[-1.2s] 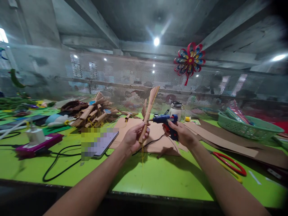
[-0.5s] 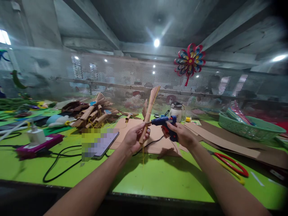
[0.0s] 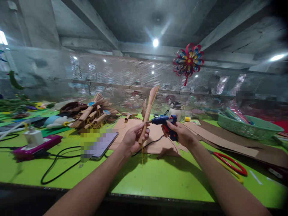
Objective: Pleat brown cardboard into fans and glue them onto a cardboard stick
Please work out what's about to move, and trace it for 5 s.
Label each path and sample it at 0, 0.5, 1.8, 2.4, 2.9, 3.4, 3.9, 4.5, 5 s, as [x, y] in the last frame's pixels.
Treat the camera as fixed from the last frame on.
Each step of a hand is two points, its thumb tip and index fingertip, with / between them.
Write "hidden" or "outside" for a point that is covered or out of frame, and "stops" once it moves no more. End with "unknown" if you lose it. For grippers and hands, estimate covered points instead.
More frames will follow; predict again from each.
cardboard stick with pleated fans: [148, 116] [147, 115] [143, 113] [145, 114] [148, 118] [149, 119] [152, 119] [158, 124] [160, 126]
blue hot glue gun: [166, 122] [165, 122] [152, 121] [156, 129] stops
small pleated brown cardboard piece: [162, 153] [162, 153] [162, 153] [162, 153] [163, 158] [168, 146] [160, 125] [162, 127] [163, 125]
left hand: [144, 125]/[149, 125] [144, 125]/[148, 125] [140, 123]/[145, 122] [142, 126]/[147, 124] [143, 128]/[146, 128] [145, 127]/[148, 129] [149, 129]/[150, 130] [158, 135]/[155, 133] [158, 137]/[155, 134]
right hand: [168, 123]/[165, 128] [167, 123]/[163, 127] [154, 125]/[154, 123] [165, 132]/[165, 133] [161, 156]/[162, 154] [168, 148]/[169, 148] [162, 127]/[159, 129] [163, 129]/[160, 131] [165, 130]/[161, 132]

